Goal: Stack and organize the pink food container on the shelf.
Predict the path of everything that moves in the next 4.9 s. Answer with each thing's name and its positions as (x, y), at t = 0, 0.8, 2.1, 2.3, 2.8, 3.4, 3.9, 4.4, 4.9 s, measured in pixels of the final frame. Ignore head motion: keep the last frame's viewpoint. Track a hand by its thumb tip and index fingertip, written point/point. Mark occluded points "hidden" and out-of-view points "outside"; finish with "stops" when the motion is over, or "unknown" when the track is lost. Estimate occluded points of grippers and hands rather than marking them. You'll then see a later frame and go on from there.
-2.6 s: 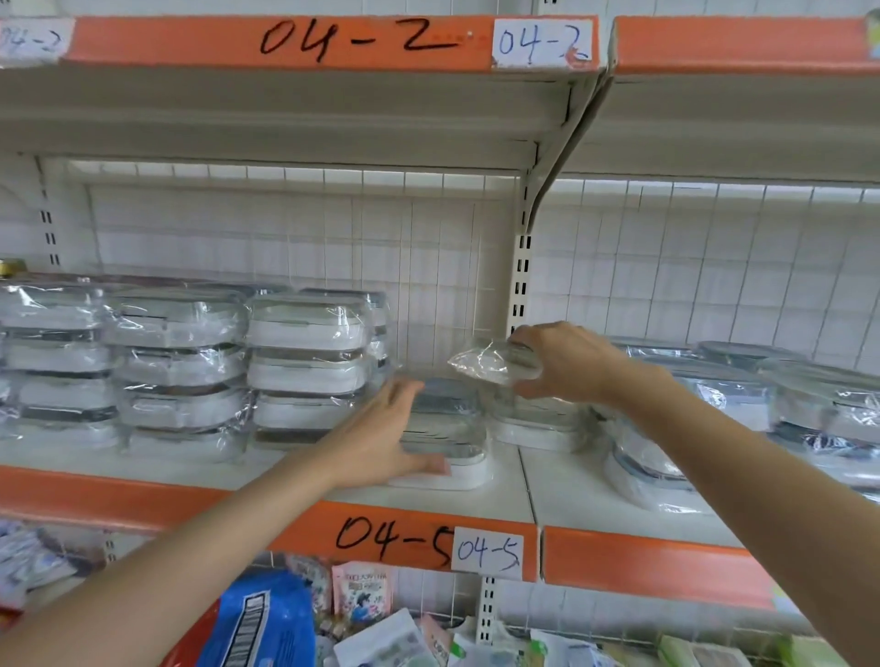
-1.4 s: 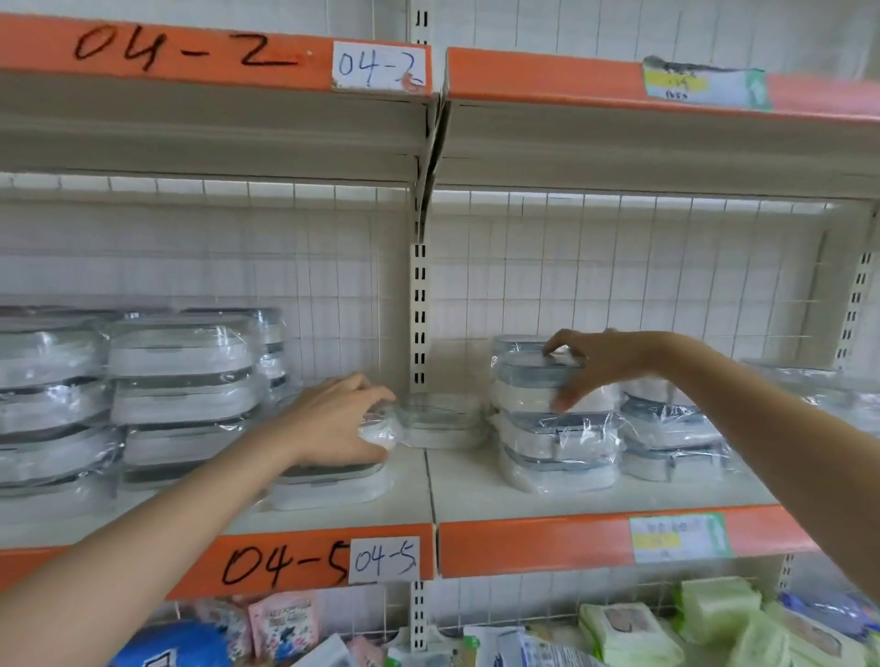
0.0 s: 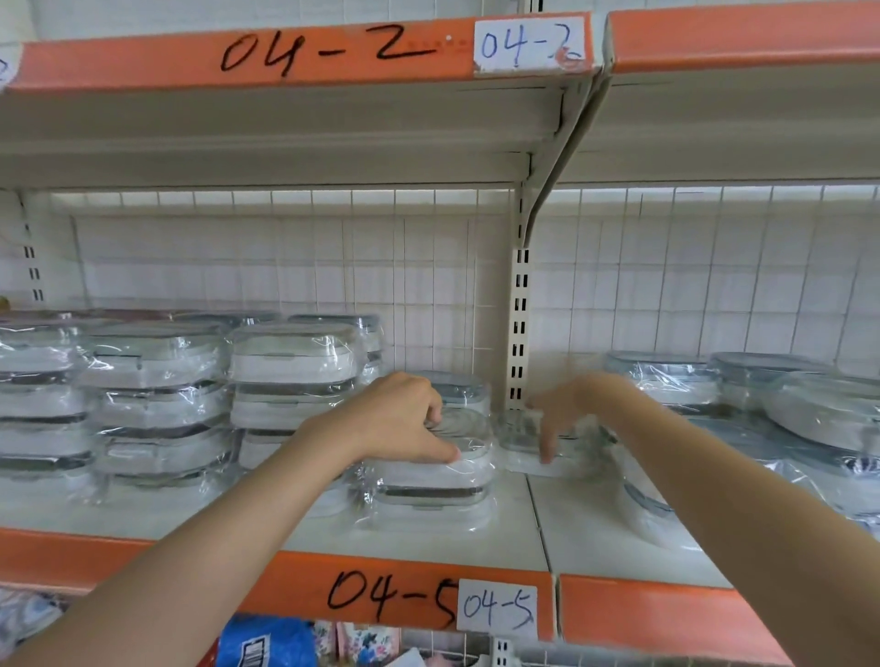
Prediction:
wrapped container with pale green lid: (547, 444) (550, 382) (423, 414) (436, 411) stops
wrapped container with blue lid: (660, 465) (660, 465) (700, 471) (686, 453) (510, 365) (459, 363) (457, 366) (463, 370) (463, 370)
wrapped container with blue lid: (657, 518) (657, 518) (657, 518) (657, 518) (657, 518) (657, 518) (657, 518) (657, 518) (696, 503)
left hand: (457, 450)/(429, 429) (449, 412)/(433, 361) (540, 444)/(515, 367) (515, 436)/(490, 363) (449, 359)/(430, 382) (453, 353)/(450, 351) (461, 356)/(458, 355) (540, 349)/(515, 353) (678, 407)/(632, 346)
right hand: (539, 458)/(529, 415) (539, 372)/(541, 341) (721, 511)/(666, 426) (699, 481)/(658, 414) (498, 350)/(517, 346) (490, 340)/(474, 341) (679, 356)/(648, 344) (695, 365)/(659, 348) (726, 548)/(676, 465)

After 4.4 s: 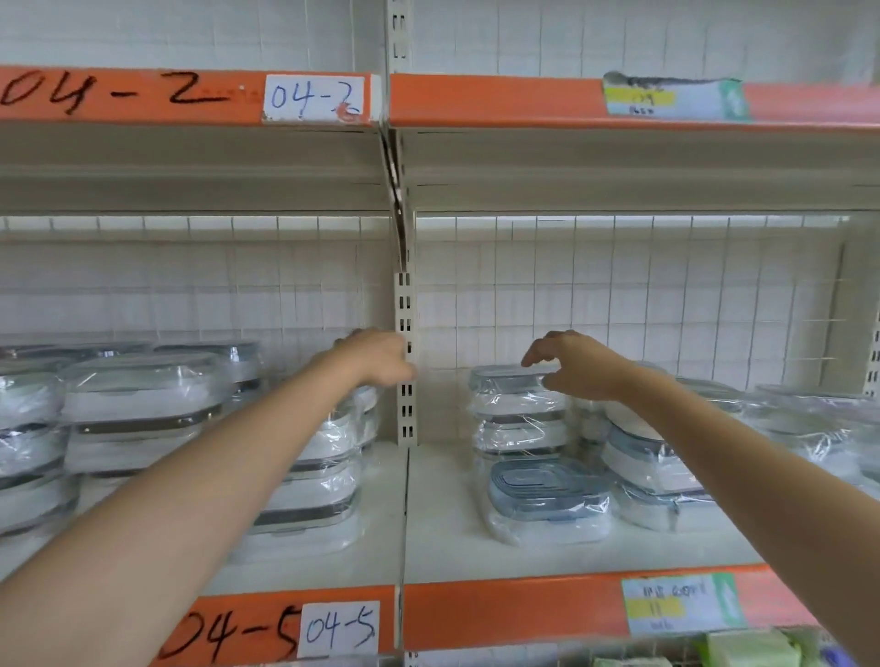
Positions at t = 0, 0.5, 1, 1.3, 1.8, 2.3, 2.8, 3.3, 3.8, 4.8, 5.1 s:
wrapped container with blue lid: (549, 501) (551, 498) (516, 470) (465, 421) (442, 394) (394, 445) (425, 458) stops
wrapped container with blue lid: (516, 389) (523, 388) (443, 350) (329, 349) (331, 361) (325, 359) (323, 351) stops
wrapped container with pale green lid: (518, 430) (518, 430) (518, 430) (518, 430) (518, 430) (518, 430) (511, 420) (513, 406) (407, 377) (288, 385) (288, 385)
left hand: (413, 367)/(393, 372) (540, 413)/(507, 359) (455, 372)/(437, 328) (345, 363)/(339, 325) (331, 371)/(339, 330) (320, 366)/(325, 329) (416, 375)/(408, 368) (467, 447)/(454, 400) (424, 403)/(417, 334) (570, 431)/(561, 388) (696, 439)/(645, 370)
right hand: (547, 374)/(520, 360) (568, 539)/(536, 467) (504, 484)/(509, 443) (468, 426)/(480, 400) (460, 419)/(466, 372) (413, 456)/(412, 417) (519, 458)/(509, 397) (506, 430)/(502, 373) (481, 343)/(457, 354) (667, 377)/(664, 383) (695, 386)/(660, 383)

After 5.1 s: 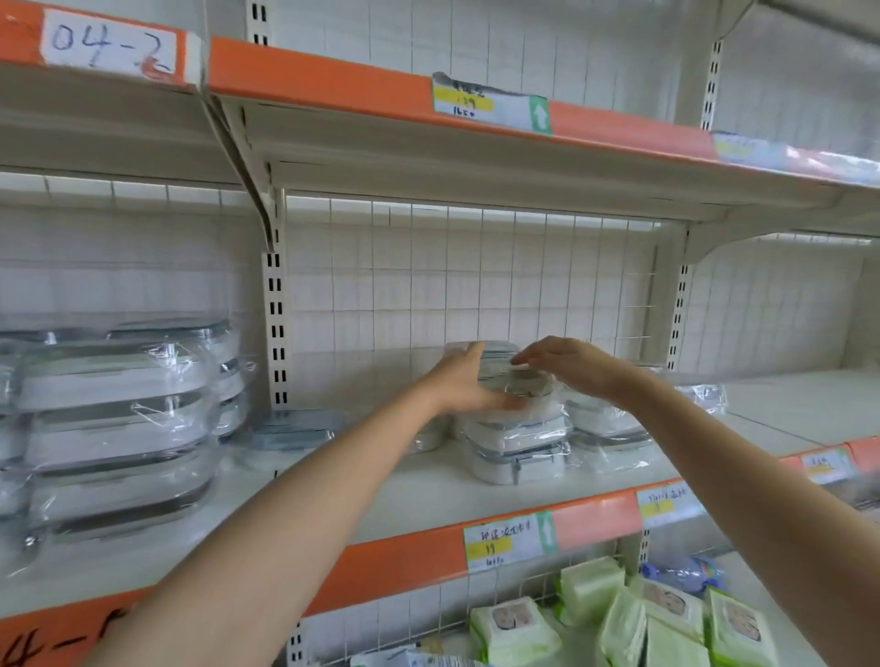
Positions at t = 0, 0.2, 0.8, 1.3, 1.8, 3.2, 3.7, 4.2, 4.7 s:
wrapped container with pale green lid: (429, 435) (429, 435) (429, 435) (429, 435) (429, 435) (297, 451) (278, 448) stops
wrapped container with pale green lid: (512, 389) (489, 386) (360, 475) (301, 486) (293, 489) (297, 509) stops
wrapped container with blue lid: (516, 430) (516, 430) (508, 414) (334, 404) (299, 404) stops
wrapped container with blue lid: (517, 463) (517, 463) (517, 463) (517, 463) (517, 463) (517, 463) (498, 465) (458, 412) (312, 362)
left hand: (530, 404)/(498, 348) (509, 398)/(484, 350) (375, 483)/(375, 434) (306, 494)/(296, 460) (321, 496)/(286, 470) (302, 471)/(311, 400) (447, 463)/(433, 405) (491, 435)/(477, 380) (352, 370)/(348, 336)
right hand: (532, 359)/(507, 358) (549, 383)/(517, 355) (499, 438)/(492, 379) (327, 412)/(344, 378) (384, 408)/(375, 385) (329, 434)/(325, 394) (523, 459)/(484, 434) (498, 378)/(498, 328) (457, 385)/(469, 340)

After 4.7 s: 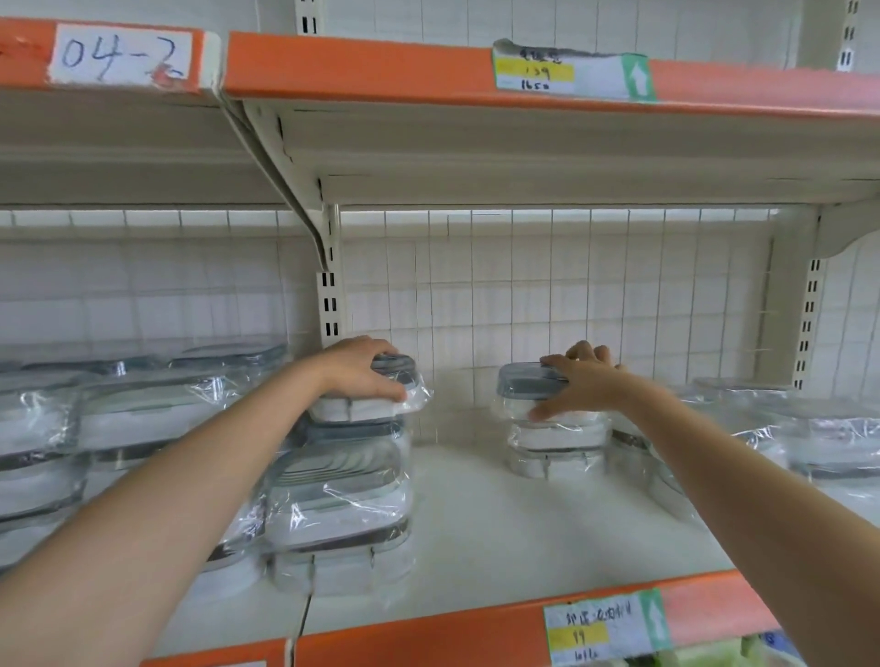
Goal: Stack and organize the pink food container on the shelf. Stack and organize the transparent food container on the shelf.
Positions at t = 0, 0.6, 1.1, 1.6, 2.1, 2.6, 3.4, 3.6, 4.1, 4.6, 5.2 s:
wrapped container with blue lid: (366, 389) (350, 408) (350, 408) (350, 408) (350, 408) hidden hidden hidden hidden hidden hidden
wrapped container with blue lid: (547, 391) (375, 352) (344, 360) stops
wrapped container with pale green lid: (557, 432) (557, 432) (557, 432) (544, 441) (526, 456) (410, 399) (336, 443) stops
wrapped container with pale green lid: (555, 462) (555, 462) (555, 462) (544, 481) (526, 514) (523, 453) (343, 373) (346, 384) (330, 387) stops
wrapped container with pale green lid: (719, 444) (719, 444) (719, 444) (719, 444) (719, 444) (719, 444) (719, 444) (719, 444) (719, 444) (686, 460) (627, 455)
wrapped container with pale green lid: (730, 514) (730, 514) (730, 514) (730, 514) (730, 514) (730, 514) (730, 514) (730, 514) (730, 514) (677, 522) (626, 517)
left hand: (408, 397)/(405, 358) (341, 388)/(336, 383) (415, 420)/(410, 404) (525, 462)/(508, 407) (535, 499)/(524, 409) (433, 436)/(427, 357) (301, 419)/(284, 422) (322, 437)/(309, 435) (524, 494)/(519, 471) (520, 511)/(521, 478) (554, 523)/(538, 477)
right hand: (527, 413)/(539, 360) (369, 363)/(390, 328) (499, 400)/(492, 367) (544, 443)/(525, 409) (577, 485)/(544, 409) (526, 477)/(534, 418) (350, 385)/(362, 344) (341, 394)/(347, 350) (647, 434)/(649, 393) (658, 475)/(662, 421) (644, 426)/(626, 409)

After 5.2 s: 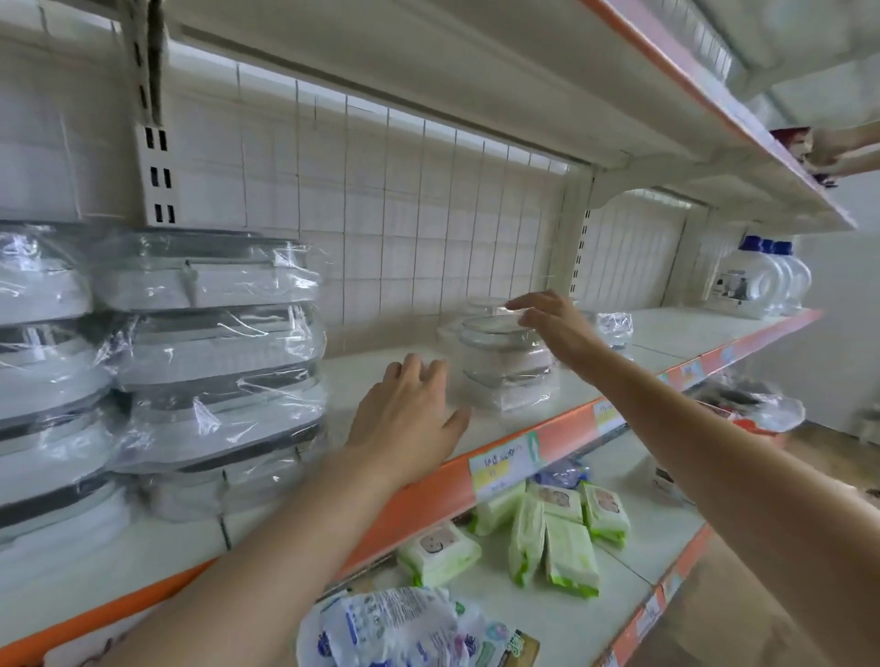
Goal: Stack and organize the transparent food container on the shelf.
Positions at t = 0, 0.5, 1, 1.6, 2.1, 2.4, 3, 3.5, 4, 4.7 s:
wrapped container with pale green lid: (502, 344) (545, 337) (530, 320) (462, 347) (453, 344) (491, 342) (491, 342) (491, 342) hidden hidden
wrapped container with pale green lid: (506, 389) (516, 383) (516, 383) (530, 371) (519, 371) (423, 306) (395, 328) (422, 320) stops
wrapped container with pinkish grey lid: (494, 317) (494, 317) (494, 317) (494, 317) (494, 317) (494, 317) (495, 318) (524, 336) (509, 349) (442, 359)
wrapped container with pinkish grey lid: hidden hidden (556, 336) (556, 336) (534, 340) (523, 342) (500, 347) (539, 382) (531, 394) (485, 396)
left hand: (468, 396)/(444, 365) (536, 336)/(468, 299) (450, 344)/(410, 312) (354, 371)/(349, 343) (334, 370)/(333, 348) (339, 350)/(333, 298) (370, 348)/(352, 307) (525, 356)/(475, 305) (504, 374)/(465, 309) (501, 362)/(479, 306)
right hand: (518, 317)/(501, 307) (509, 317)/(501, 315) (533, 364)/(487, 309) (517, 370)/(508, 356) (514, 386)/(480, 351) (407, 319)/(390, 280) (481, 333)/(465, 301) (522, 369)/(486, 297) (504, 401)/(470, 318) (562, 322)/(546, 295)

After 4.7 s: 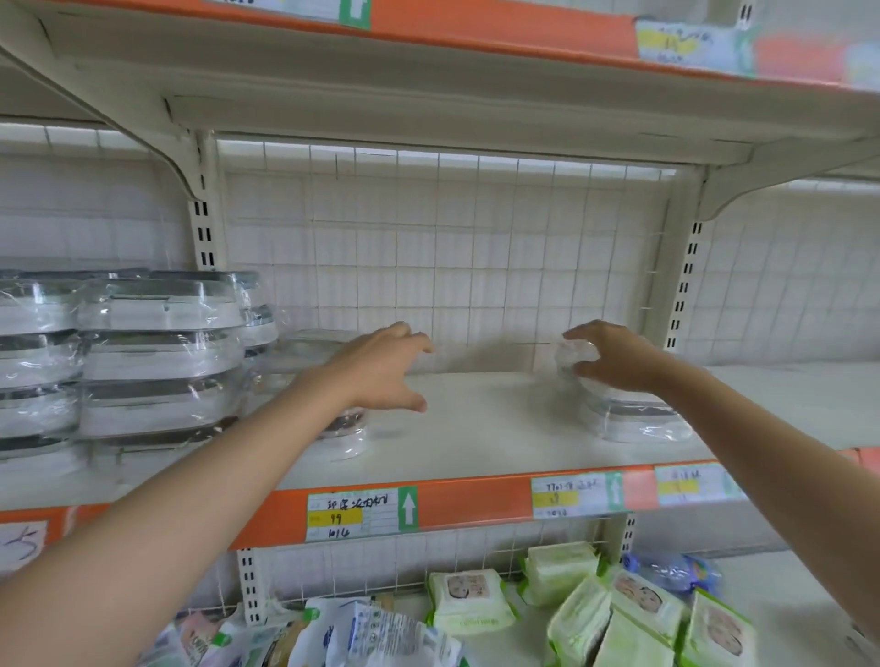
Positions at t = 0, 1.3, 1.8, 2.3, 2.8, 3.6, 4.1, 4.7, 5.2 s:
wrapped container with pinkish grey lid: (622, 375) (543, 358) (440, 288) (469, 318) (380, 316) (312, 350) stops
wrapped container with pale green lid: (635, 418) (518, 424) (416, 342) (340, 311) (314, 319) (314, 319) (314, 319) (314, 319) hidden
wrapped container with pinkish grey lid: (603, 346) (603, 346) (603, 346) (603, 346) (603, 346) (599, 353) (590, 355) (516, 372) (422, 274)
wrapped container with pale green lid: hidden hidden (556, 366) (556, 366) (556, 366) (592, 381) (590, 383) (520, 415) (506, 340)
left hand: (431, 403)/(434, 340) (527, 440)/(496, 369) (419, 347)/(407, 305) (354, 318)/(339, 277) (300, 267)/(332, 269) (489, 373)/(494, 363) (519, 392)/(512, 363) (521, 394)/(497, 350) (424, 295)/(422, 247)
right hand: (568, 367)/(562, 332) (544, 372)/(571, 335) (449, 293)/(474, 276) (465, 321)/(498, 310) (391, 327)/(408, 290) (546, 361)/(559, 322) (583, 368)/(593, 334) (531, 413)/(532, 342) (516, 342)/(529, 318)

